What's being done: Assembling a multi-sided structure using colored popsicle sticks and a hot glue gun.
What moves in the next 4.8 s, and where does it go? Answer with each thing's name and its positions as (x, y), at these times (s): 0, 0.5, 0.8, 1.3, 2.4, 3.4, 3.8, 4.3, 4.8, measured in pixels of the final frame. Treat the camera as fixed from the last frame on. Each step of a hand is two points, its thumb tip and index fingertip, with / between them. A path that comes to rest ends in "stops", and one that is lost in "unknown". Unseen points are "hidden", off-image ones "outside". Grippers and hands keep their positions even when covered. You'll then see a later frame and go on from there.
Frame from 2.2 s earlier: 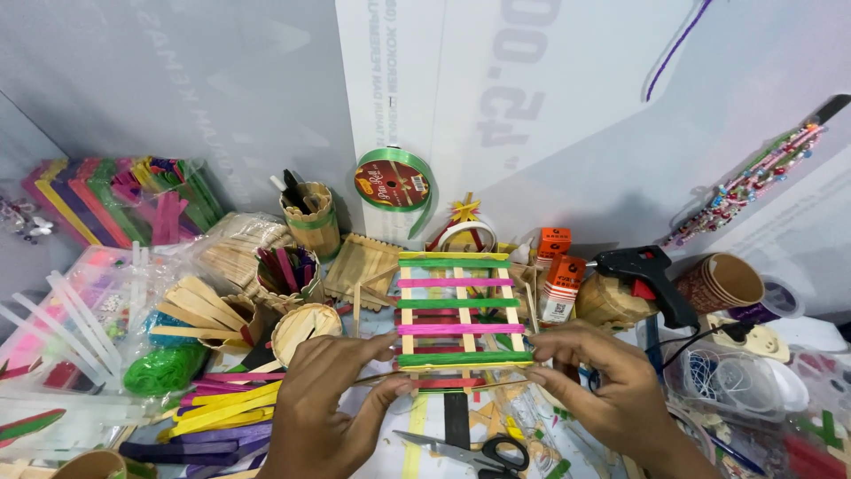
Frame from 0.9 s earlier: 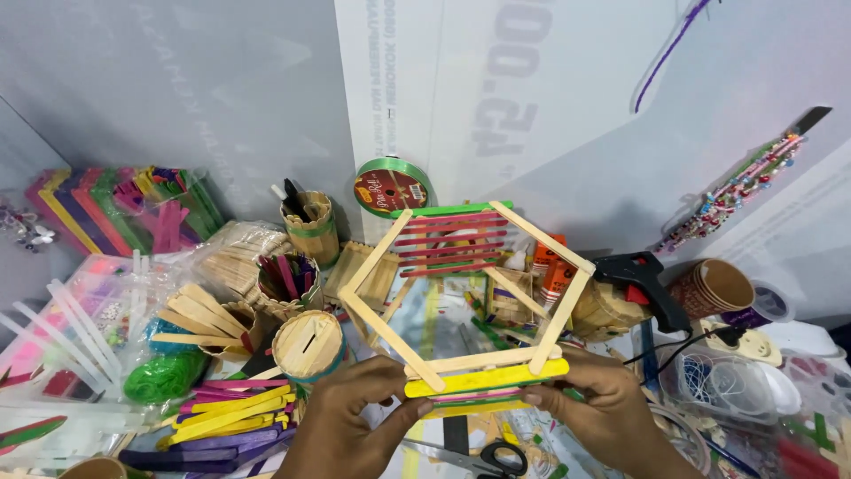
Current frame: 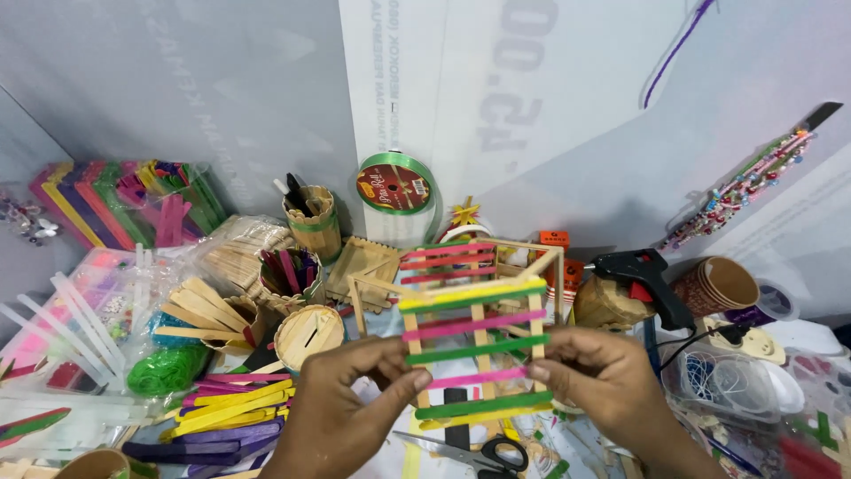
colored popsicle stick structure: (472, 335) (465, 306) (462, 299) stops
yellow popsicle stick: (485, 416) (472, 358) (467, 343) (465, 343) (470, 333) (440, 319) stops
black hot glue gun: (645, 277) (645, 277) (645, 277) (645, 277) (645, 277) (641, 273) (651, 259) (665, 260) (649, 266)
left hand: (430, 376)/(412, 394) (414, 319)/(398, 268) (404, 311)/(404, 290) (406, 351)/(408, 327) (417, 342)/(418, 333) (376, 323)/(383, 319) (378, 324)/(386, 322) stops
right hand: (534, 371)/(525, 366) (523, 313)/(518, 287) (526, 301)/(515, 285) (532, 350)/(523, 329) (537, 333)/(529, 341) (645, 288)/(668, 264) (665, 280)/(690, 262) (658, 291)/(677, 253) (655, 284)/(683, 259)

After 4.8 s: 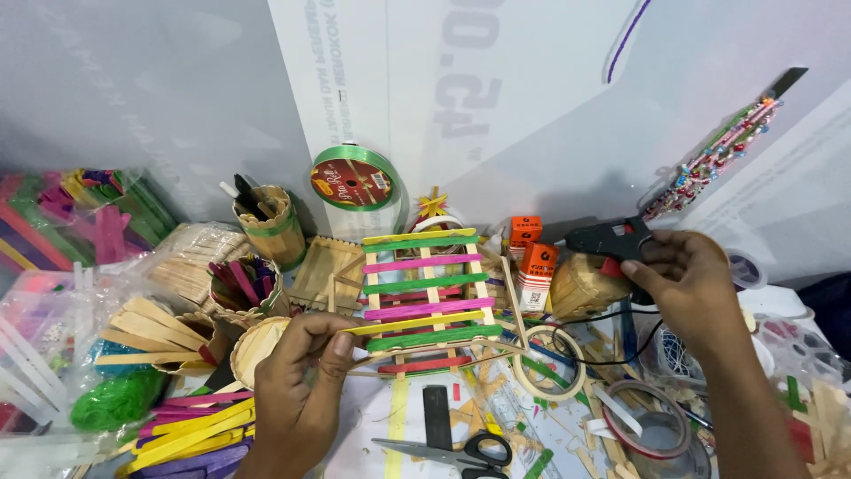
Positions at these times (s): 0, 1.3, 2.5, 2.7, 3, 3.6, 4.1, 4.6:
yellow craft knife: (487, 415) (474, 381) (567, 358) (553, 344) (538, 333) (506, 326) (505, 326) (516, 345)
right hand: (626, 264)/(652, 236) (477, 396)/(485, 376) (583, 374)/(552, 351) (573, 363)/(542, 325) (568, 349)/(540, 322) (553, 323)/(521, 313) (564, 320)/(519, 314) (531, 364)/(521, 349)

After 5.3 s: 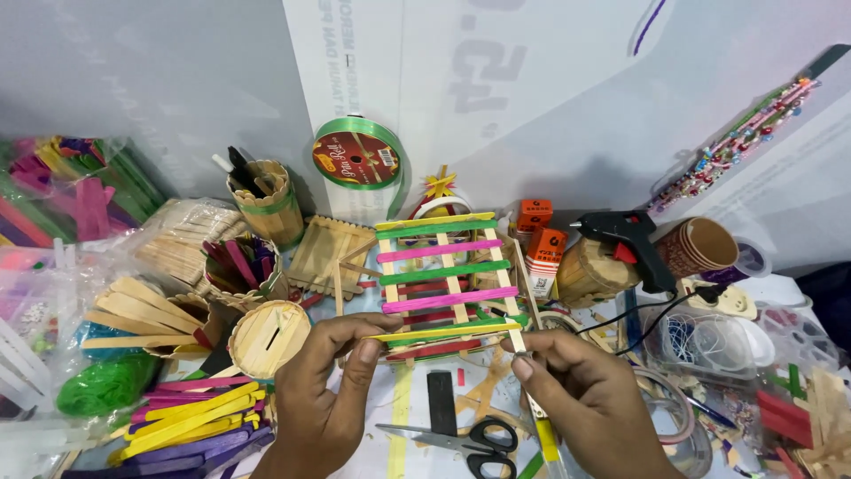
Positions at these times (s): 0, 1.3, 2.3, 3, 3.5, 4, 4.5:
yellow craft knife: (540, 414) (532, 416) (527, 420) (542, 428) (542, 420) (524, 360) hidden
right hand: (519, 365)/(511, 359) (516, 370)/(514, 352) (511, 374)/(513, 353) (517, 376)/(518, 367) (521, 383)/(519, 374) (525, 373)/(513, 369) (543, 402)/(528, 389)

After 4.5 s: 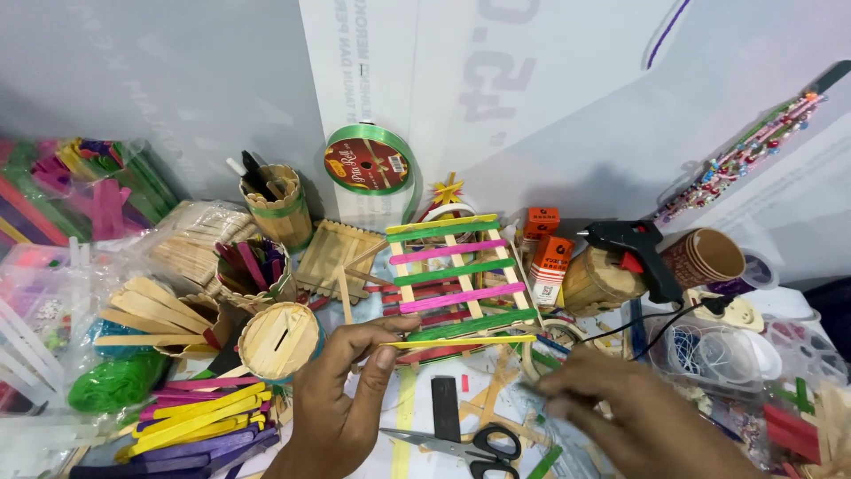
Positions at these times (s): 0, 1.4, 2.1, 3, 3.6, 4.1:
yellow popsicle stick: (459, 342) (439, 333) (428, 331) stops
black hot glue gun: (634, 247) (632, 241) (672, 220) (604, 317) stops
left hand: (386, 351)/(396, 343) (367, 340)/(375, 337) (358, 339)/(369, 335) stops
right hand: (547, 408)/(532, 395) (642, 258)/(662, 222) (670, 263)/(709, 205) (582, 336)/(568, 308) stops

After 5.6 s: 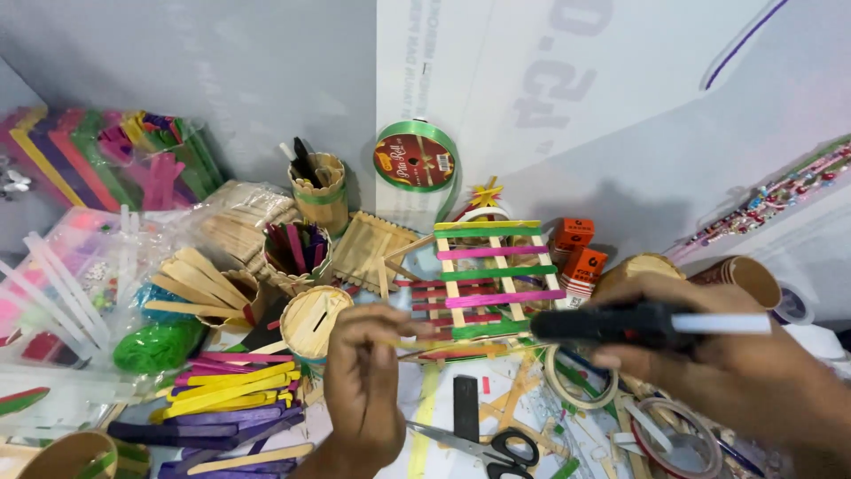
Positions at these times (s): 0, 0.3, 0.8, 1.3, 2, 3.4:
yellow popsicle stick: (459, 346) (456, 416) (475, 391) stops
black hot glue gun: (618, 326) (557, 310) (517, 322) (511, 322) (507, 321) (529, 310)
left hand: (379, 346)/(399, 340) (424, 391)/(421, 394) (448, 378)/(447, 380) stops
right hand: (598, 356)/(588, 325) (551, 352)/(544, 312) (508, 367)/(527, 322) (500, 364)/(508, 315) (496, 365)/(511, 311) (520, 351)/(534, 299)

